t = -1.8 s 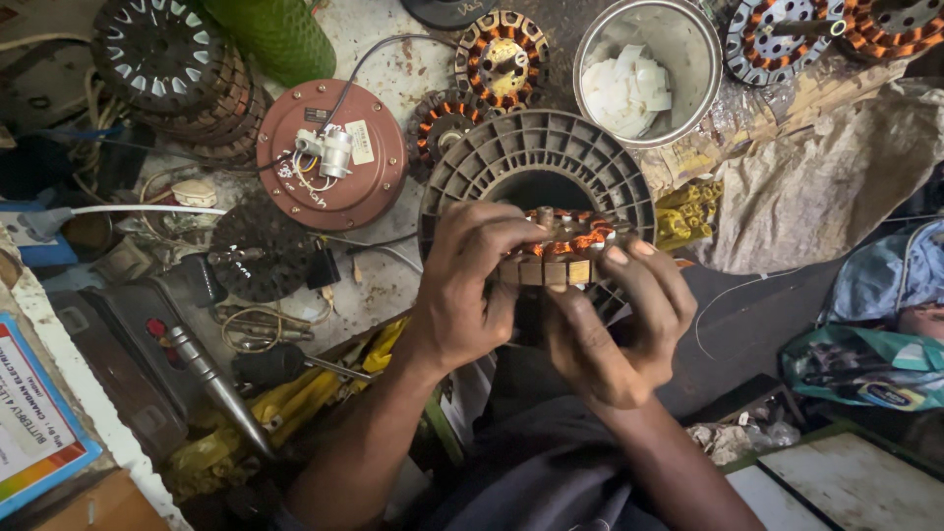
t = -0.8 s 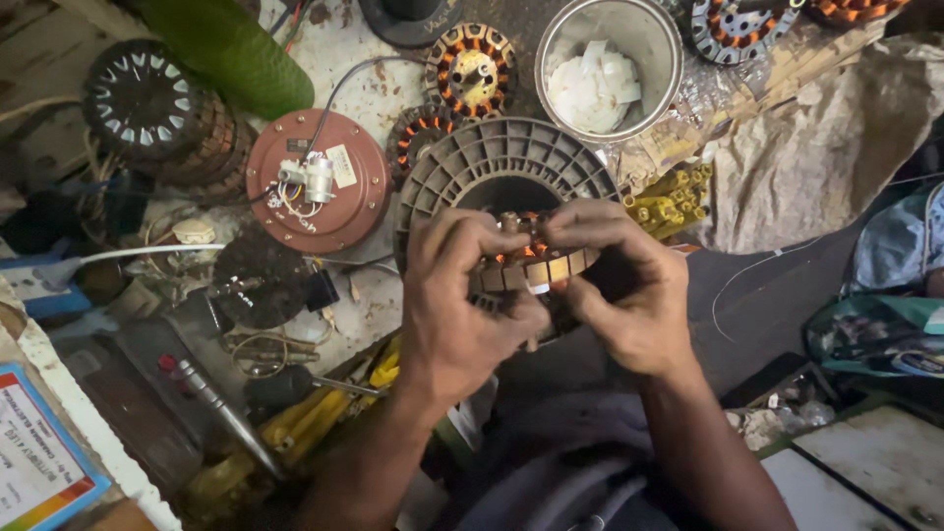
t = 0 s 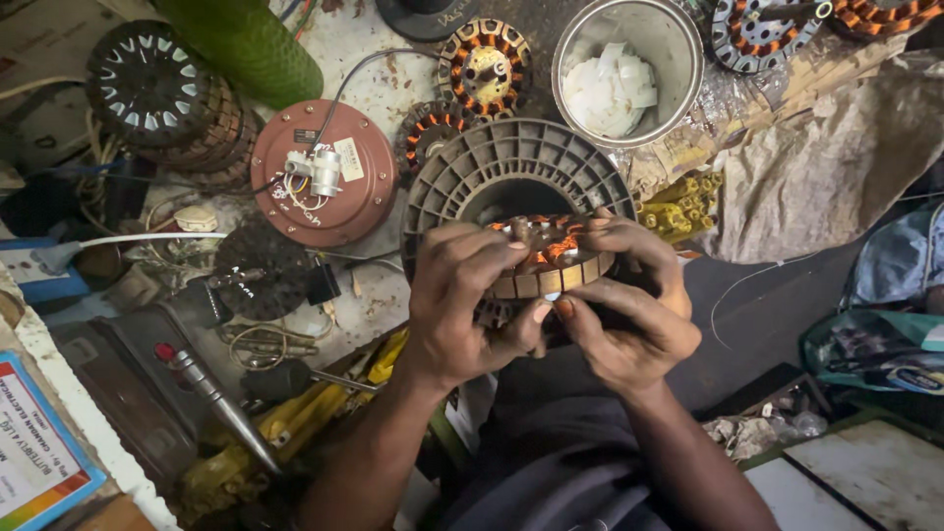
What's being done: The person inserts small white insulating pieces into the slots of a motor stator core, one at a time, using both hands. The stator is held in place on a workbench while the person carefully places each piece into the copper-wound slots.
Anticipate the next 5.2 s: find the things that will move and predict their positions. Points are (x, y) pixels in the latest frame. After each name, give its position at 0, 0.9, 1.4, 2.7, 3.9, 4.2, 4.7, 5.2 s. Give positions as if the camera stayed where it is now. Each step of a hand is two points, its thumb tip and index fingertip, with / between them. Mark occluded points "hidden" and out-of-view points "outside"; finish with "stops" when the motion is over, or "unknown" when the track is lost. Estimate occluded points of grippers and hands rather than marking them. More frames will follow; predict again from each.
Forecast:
copper-wound stator with shaft: (544, 258) (523, 246) (526, 234) (508, 241) (531, 261) (536, 267) stops
small white insulating piece: (552, 296) (547, 258) (548, 253) hidden hidden hidden hidden hidden
small white insulating piece: hidden hidden hidden hidden (613, 218) (622, 307) (639, 377) (657, 378)
left hand: (548, 301)/(515, 249) (534, 298)/(508, 247) (530, 286)/(507, 235) (515, 272)/(483, 235) (520, 279)/(524, 234) (638, 387)/(630, 340) (640, 386)/(639, 359) (647, 392)/(656, 368)
right hand: (560, 295)/(577, 278) (559, 280)/(596, 246) (560, 274)/(594, 249) (589, 249)/(545, 240) (617, 228)/(617, 214) (635, 312)/(630, 299) (648, 389)/(637, 365) (655, 381)/(655, 368)

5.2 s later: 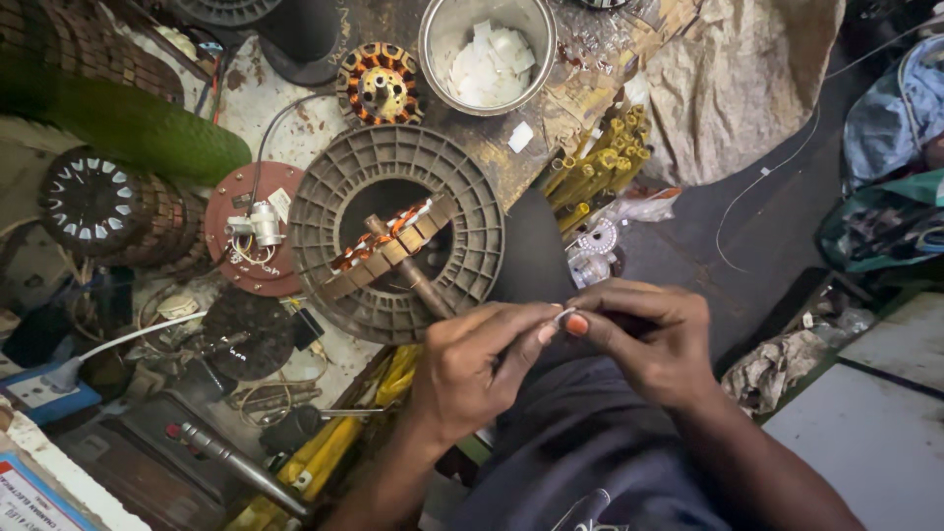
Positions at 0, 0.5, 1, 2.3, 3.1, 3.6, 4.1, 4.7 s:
small white insulating piece: (563, 317) (559, 327) (469, 280) (423, 279) (423, 290) (429, 278) (430, 281) (423, 279)
left hand: (545, 331)/(547, 307) (547, 343)/(548, 316) (436, 278)/(366, 217) (391, 267)/(391, 237) (394, 272)/(392, 240) (401, 268)/(385, 234) (399, 274)/(390, 235) (393, 269)/(395, 240)
right hand: (573, 322)/(572, 311) (578, 335)/(584, 318) (487, 284)/(491, 265) (448, 273)/(444, 259) (447, 292)/(443, 275) (444, 281)/(448, 263) (450, 279)/(451, 269) (444, 285)/(445, 267)

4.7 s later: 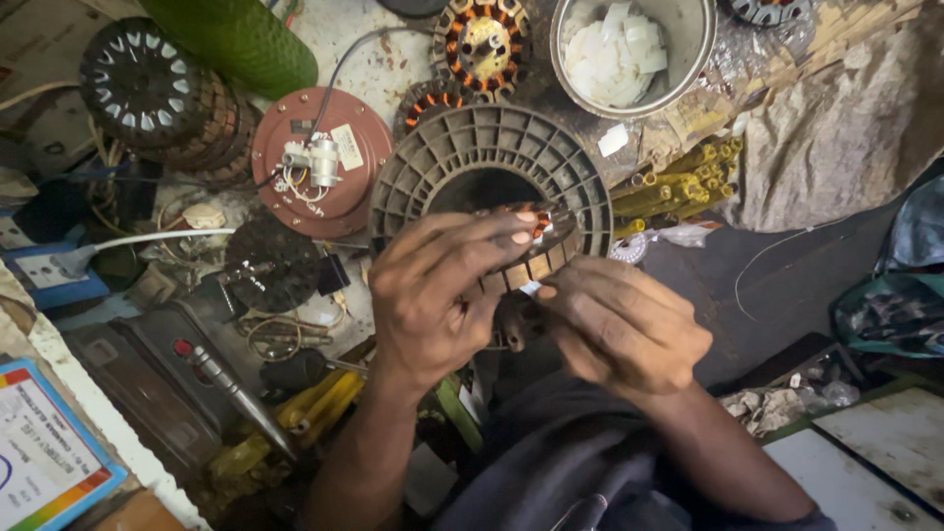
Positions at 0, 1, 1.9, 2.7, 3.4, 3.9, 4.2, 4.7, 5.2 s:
small white insulating piece: (531, 288) (534, 286) hidden (527, 291) (525, 289) (524, 275) (524, 267) (524, 254) (521, 270)
left hand: (495, 263)/(515, 238) (504, 297)/(498, 245) (487, 298)/(495, 242) (505, 303)/(496, 245) (527, 291)/(504, 235) (530, 297)/(496, 232) (515, 303)/(491, 239) (506, 289)/(491, 238) (500, 294)/(491, 247)
right hand: (550, 299)/(566, 285) (545, 296)/(551, 277) (532, 308)/(531, 287) (560, 287)/(550, 243) (541, 289)/(549, 267) (532, 285)/(551, 265) (537, 289)/(567, 266) (545, 282)/(577, 272) (547, 297)/(583, 280)

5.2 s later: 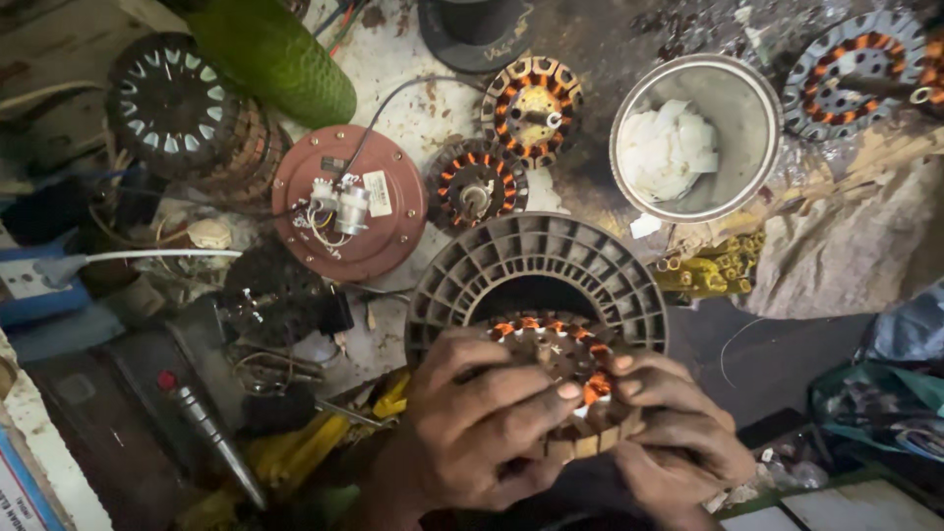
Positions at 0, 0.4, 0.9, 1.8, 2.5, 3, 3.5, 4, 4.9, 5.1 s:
copper-wound stator with shaft: (553, 383) (560, 378) (578, 401) (577, 418) (568, 380) (580, 389) (565, 362) (585, 387) outside outside
small white insulating piece: hidden hidden hidden hidden hidden hidden hidden hidden (605, 398) (646, 411)
left hand: (564, 445)/(564, 398) (552, 427)/(574, 390) (560, 442)/(586, 404) (547, 416)/(577, 391) (563, 380)/(574, 335) (557, 388)/(581, 343) (564, 376)/(567, 327) (568, 384)/(588, 347) outside/(634, 470) outside/(639, 479)
right hand: (597, 431)/(640, 422) (609, 417)/(639, 412) (624, 411)/(653, 418) (583, 446)/(629, 470) (606, 429)/(635, 433) (610, 426)/(655, 431) (596, 461)/(635, 484) (630, 416)/(666, 423) (638, 408)/(608, 369) outside/(578, 471)

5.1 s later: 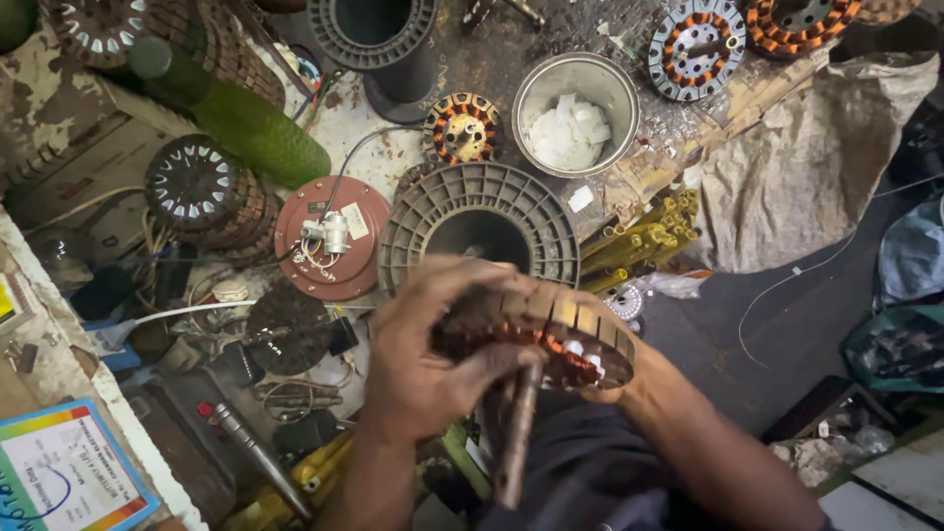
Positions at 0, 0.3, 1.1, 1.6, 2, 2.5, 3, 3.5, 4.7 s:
copper-wound stator with shaft: (534, 336) (487, 266) (475, 282) (477, 281) (476, 280) (479, 281) (472, 287) (482, 288) (473, 287)
small white insulating piece: (533, 273) (567, 248) (502, 306) (507, 304) (505, 304) (518, 306) (513, 309) stops
left hand: (525, 352)/(484, 262) (527, 367)/(459, 238) (479, 298)/(475, 252) (483, 301)/(482, 256) (483, 303)/(482, 258) (483, 307)/(481, 264) (474, 316)/(474, 264) (479, 323)/(485, 272) (487, 313)/(477, 267)
right hand: (517, 355)/(485, 318) (560, 255)/(559, 241) (515, 305)/(515, 290) (515, 299)/(517, 280) (517, 305)/(519, 287) (520, 301)/(526, 287) (520, 305)/(516, 288) (515, 305)/(520, 291) (525, 302)/(534, 294)

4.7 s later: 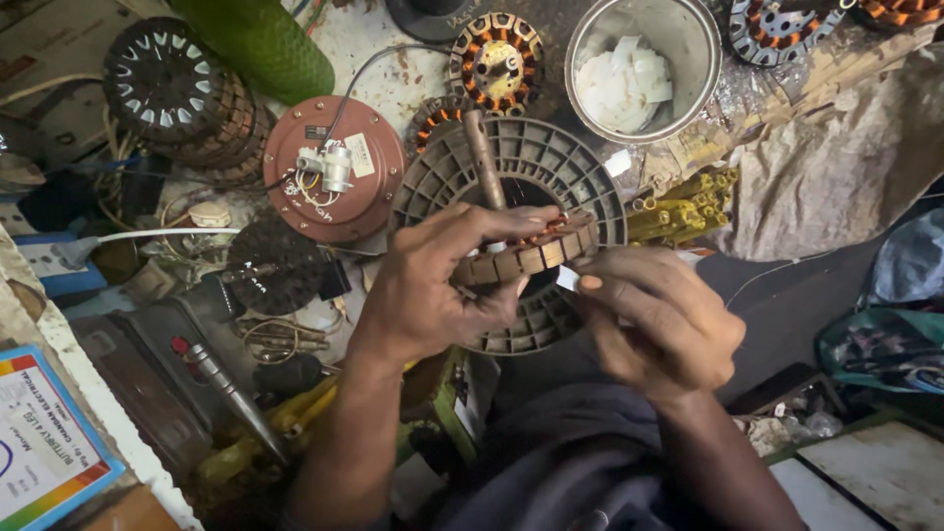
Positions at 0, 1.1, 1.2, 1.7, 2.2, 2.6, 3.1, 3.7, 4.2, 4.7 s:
small white insulating piece: (568, 279) (545, 273) (541, 270) hidden hidden hidden (536, 273) (529, 270) hidden hidden
left hand: (534, 282)/(532, 226) (514, 282)/(527, 224) (510, 288)/(525, 202) (513, 287)/(529, 221) (525, 285)/(531, 220) (524, 292)/(538, 222) (534, 286)/(522, 216) (524, 279)/(505, 210) (536, 300)/(510, 237) (537, 337)/(517, 254)
right hand: (584, 278)/(602, 274) (569, 273)/(574, 258) (568, 281)/(575, 264) (558, 290)/(565, 273) (548, 296)/(551, 279) (539, 301)/(537, 276) (563, 272)/(551, 218) (549, 266)/(583, 231) (551, 300)/(572, 281) (550, 296)/(579, 290)

